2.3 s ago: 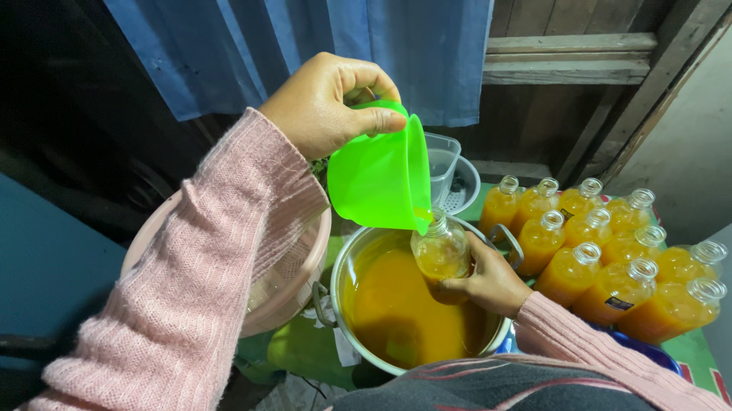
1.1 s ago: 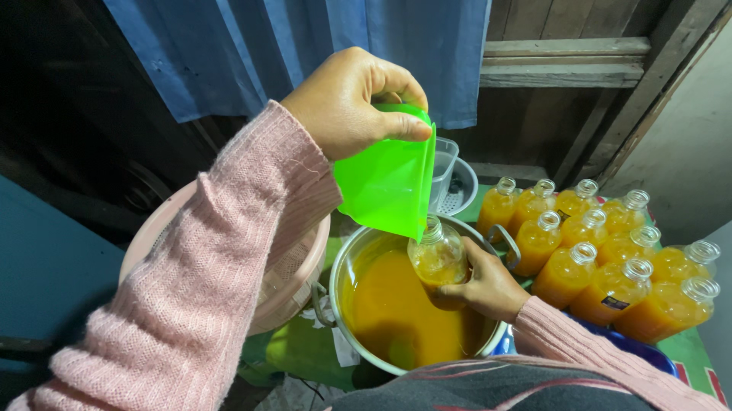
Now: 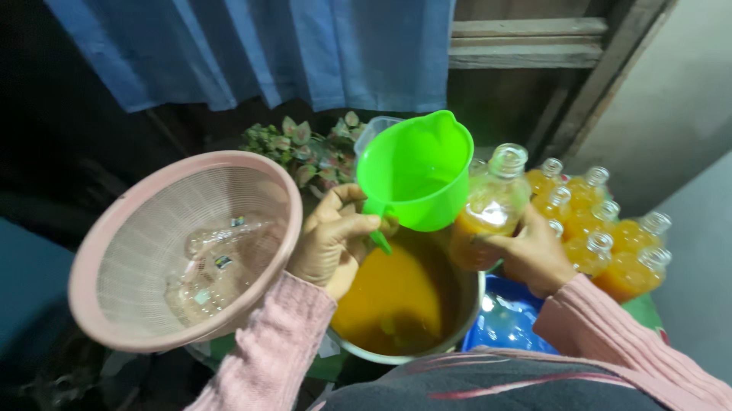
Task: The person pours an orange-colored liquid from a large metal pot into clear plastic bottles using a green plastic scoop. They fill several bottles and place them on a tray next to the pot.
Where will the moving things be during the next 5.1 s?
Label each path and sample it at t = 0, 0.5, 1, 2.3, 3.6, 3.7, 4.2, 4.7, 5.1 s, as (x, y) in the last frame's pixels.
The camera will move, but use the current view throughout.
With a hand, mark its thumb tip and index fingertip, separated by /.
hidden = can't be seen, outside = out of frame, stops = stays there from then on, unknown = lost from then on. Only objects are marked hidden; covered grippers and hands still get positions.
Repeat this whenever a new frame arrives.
green plastic scoop: (414, 174) (542, 293) (507, 320) (498, 331) stops
clear plastic bottle: (491, 210) (617, 273) (566, 301) (595, 315) stops
left hand: (372, 216)/(364, 195) (509, 309)/(511, 310) (505, 354)/(508, 362) (425, 211)/(367, 143) (416, 226)/(364, 161) (412, 223)/(360, 158) (398, 218)/(353, 152) (437, 211)/(393, 141) (498, 203)/(451, 128)
right hand: (479, 239)/(486, 199) (576, 282)/(594, 266) (552, 332)/(574, 296) (450, 224)/(477, 144) (429, 235)/(448, 163) (424, 232)/(443, 161) (410, 233)/(436, 166) (454, 224)/(479, 162) (516, 212)/(540, 141)

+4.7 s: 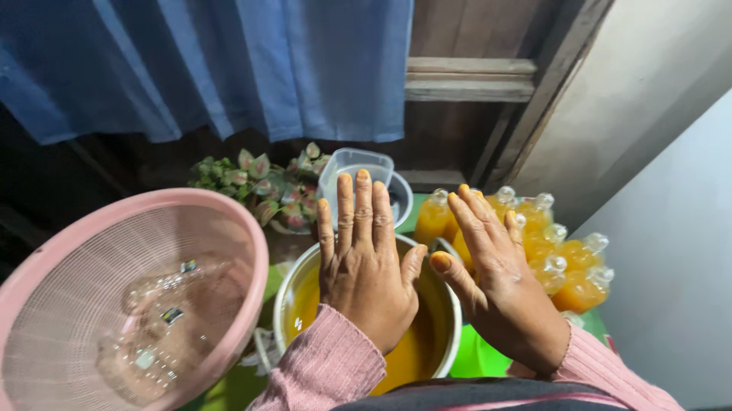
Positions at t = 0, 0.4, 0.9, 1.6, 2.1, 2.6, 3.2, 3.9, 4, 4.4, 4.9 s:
green plastic scoop: (477, 356) (477, 356) (477, 356) (477, 356) (477, 356) (477, 356) (474, 358) (517, 268) (512, 265) (531, 259) (483, 232)
left hand: (420, 248)/(374, 182) (477, 238)/(430, 169) (489, 237)/(444, 171) (479, 256)/(439, 195) (470, 261)/(446, 232) (445, 320)/(439, 307) (460, 345)/(443, 336) (482, 310)/(456, 305) (480, 306)/(449, 293) (495, 291)/(486, 309) (440, 253)/(430, 276)
right hand: (437, 260)/(454, 198) (495, 246)/(509, 179) (510, 245)/(523, 182) (490, 261)/(512, 200) (505, 273)/(508, 235) (494, 327)/(467, 298) (476, 335)/(469, 326) (535, 227)/(540, 213) (532, 223)/(538, 210) (548, 211)/(549, 199) (525, 269)/(531, 195)

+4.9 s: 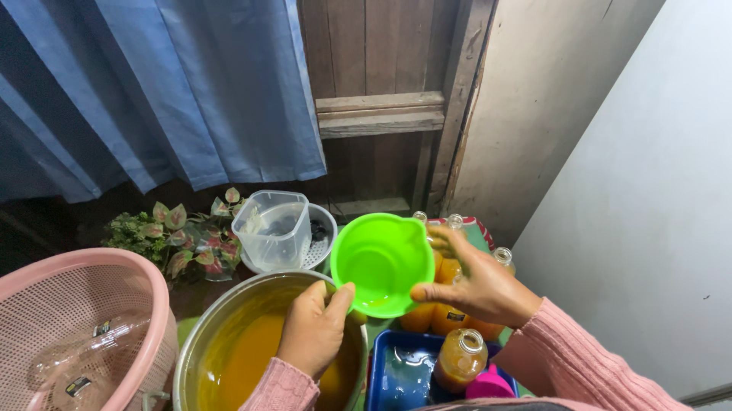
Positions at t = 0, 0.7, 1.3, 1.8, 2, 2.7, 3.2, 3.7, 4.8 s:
green plastic scoop: (382, 265) (377, 271) (360, 283) (290, 294) (266, 317) (247, 369) (284, 373) (234, 334) (194, 314)
clear plastic bottle: (461, 360) (456, 361) (450, 361) (448, 355) (434, 327) (365, 336) (362, 335) (336, 341) (300, 351)
left hand: (349, 288)/(342, 312) (345, 290)/(332, 319) (332, 297)/(327, 325) (275, 304)/(274, 331) (267, 329)/(259, 345) (274, 392)/(269, 379) (296, 381)/(282, 382) (219, 326)/(210, 338) (179, 244)/(166, 261)
right hand: (417, 298)/(428, 225) (458, 372)/(452, 325) (445, 348)/(461, 321) (450, 331)/(457, 316) (448, 282)/(450, 271) (404, 281)/(399, 263) (399, 283)/(395, 260) (358, 293)/(355, 276) (301, 305)/(298, 281)

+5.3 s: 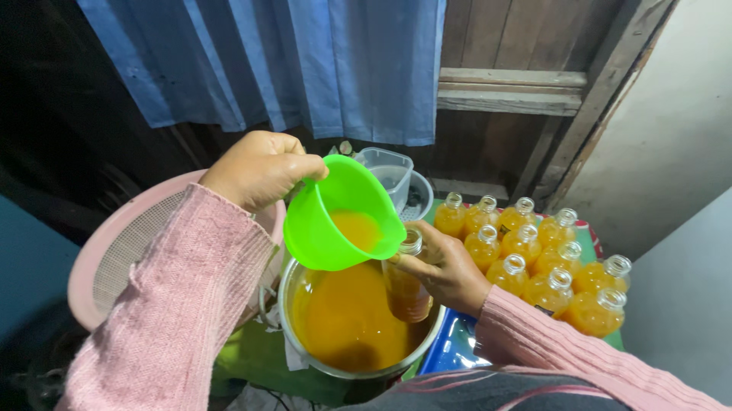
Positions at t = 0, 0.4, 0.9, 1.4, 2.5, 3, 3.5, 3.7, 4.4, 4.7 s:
left hand: (320, 169)/(309, 182) (326, 169)/(312, 181) (326, 166)/(313, 180) (327, 168)/(313, 179) (329, 169)/(309, 181) (327, 173)/(308, 183) (329, 173)/(312, 181) (330, 172)/(310, 181) (336, 173)/(314, 181) (345, 176)/(319, 180)

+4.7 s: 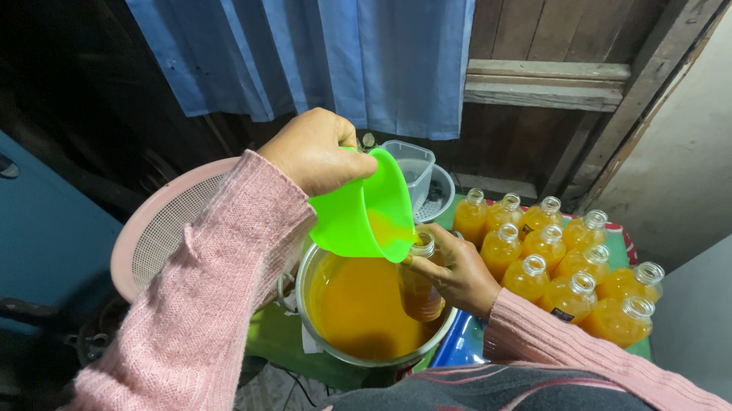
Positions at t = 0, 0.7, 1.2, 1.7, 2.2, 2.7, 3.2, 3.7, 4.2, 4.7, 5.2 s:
green plastic scoop: (361, 208) (366, 213) (365, 215) (365, 217) (366, 220) (369, 223) (378, 228) (396, 237) (403, 241) (355, 248) (344, 291)
clear plastic bottle: (422, 281) (422, 284) (420, 285) (418, 286) (417, 288) (415, 290) (417, 290) (418, 292) (423, 292) (447, 273) (450, 277)
left hand: (368, 167)/(342, 170) (373, 174)/(346, 176) (376, 177)/(348, 177) (376, 179)/(350, 180) (378, 179)/(353, 178) (382, 182)/(361, 178) (392, 187)/(376, 176) (406, 202)/(390, 193) (409, 204)/(400, 195) (352, 235)/(332, 235) (363, 315)/(353, 299)
right hand: (407, 258)/(409, 235) (407, 262)/(409, 239) (404, 265)/(404, 245) (401, 268)/(403, 245) (400, 270)/(404, 246) (399, 271)/(402, 248) (401, 272)/(404, 248) (403, 273)/(407, 250) (407, 271)/(408, 246) (444, 245)/(450, 230) (448, 250)/(452, 233)

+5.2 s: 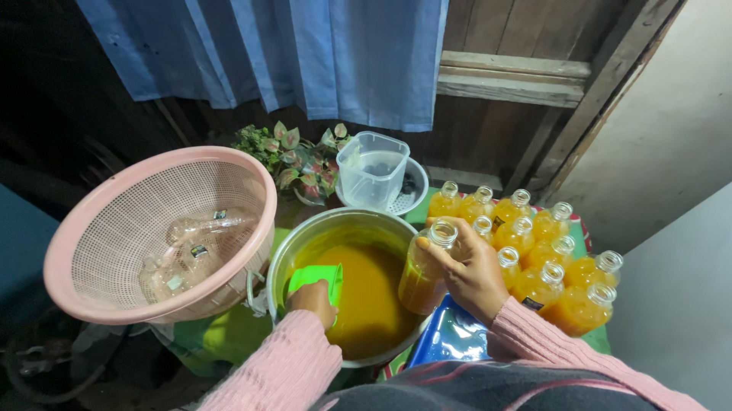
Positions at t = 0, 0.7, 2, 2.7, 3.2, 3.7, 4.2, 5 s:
green plastic scoop: (316, 287) (348, 267) (333, 218) (334, 221) (336, 224) (338, 224) (339, 224) (342, 219)
clear plastic bottle: (427, 271) (424, 268) (402, 282) stops
left hand: (335, 310)/(325, 293) (324, 261)/(313, 269) (312, 184)/(296, 192) (333, 182)/(310, 188) (339, 185)/(315, 188) (341, 184)/(317, 187) (345, 184)/(320, 185) (339, 178)/(317, 184)
right hand: (424, 243)/(428, 225) (421, 243)/(425, 224) (388, 262)/(390, 242) (382, 269)/(385, 245) (380, 272)/(385, 245) (380, 272)/(384, 246) (380, 271)/(384, 245) (385, 266)/(389, 244)

